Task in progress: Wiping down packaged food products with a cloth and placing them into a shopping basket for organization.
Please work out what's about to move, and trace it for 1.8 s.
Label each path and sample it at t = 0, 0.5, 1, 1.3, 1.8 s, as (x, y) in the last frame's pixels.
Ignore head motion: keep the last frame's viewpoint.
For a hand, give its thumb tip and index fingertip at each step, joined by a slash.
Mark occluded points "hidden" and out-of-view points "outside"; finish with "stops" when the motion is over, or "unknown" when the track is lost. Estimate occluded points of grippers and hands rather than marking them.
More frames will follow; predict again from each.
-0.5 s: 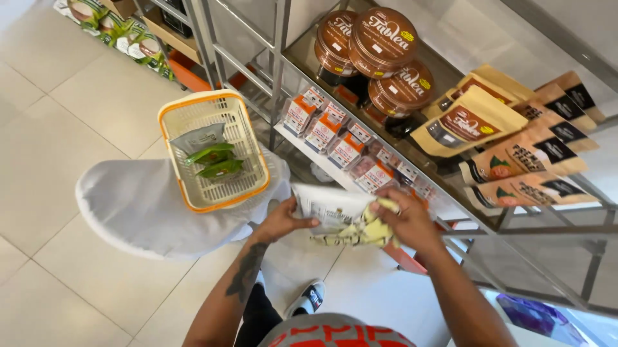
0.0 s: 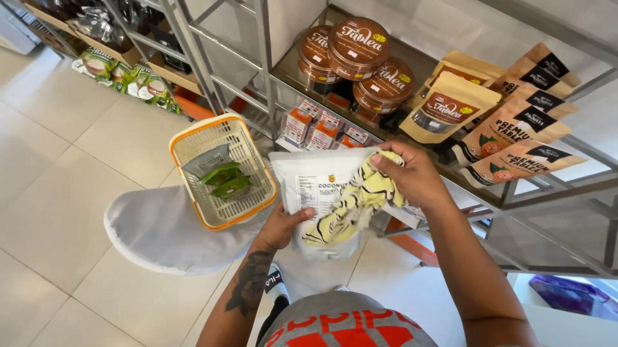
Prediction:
white coconut flour pouch: (323, 198) (311, 184) (327, 195) (322, 185) (301, 175)
yellow patterned cloth: (357, 198) (354, 180) (313, 145) (326, 167) (379, 216)
left hand: (312, 212)/(312, 195) (308, 198)/(306, 185) (323, 203)/(316, 188) (314, 198)/(310, 183) (296, 190)/(294, 179)
right hand: (373, 159)/(370, 156) (352, 183)/(345, 165) (334, 166)/(298, 155) (330, 174)/(313, 154) (373, 214)/(369, 191)

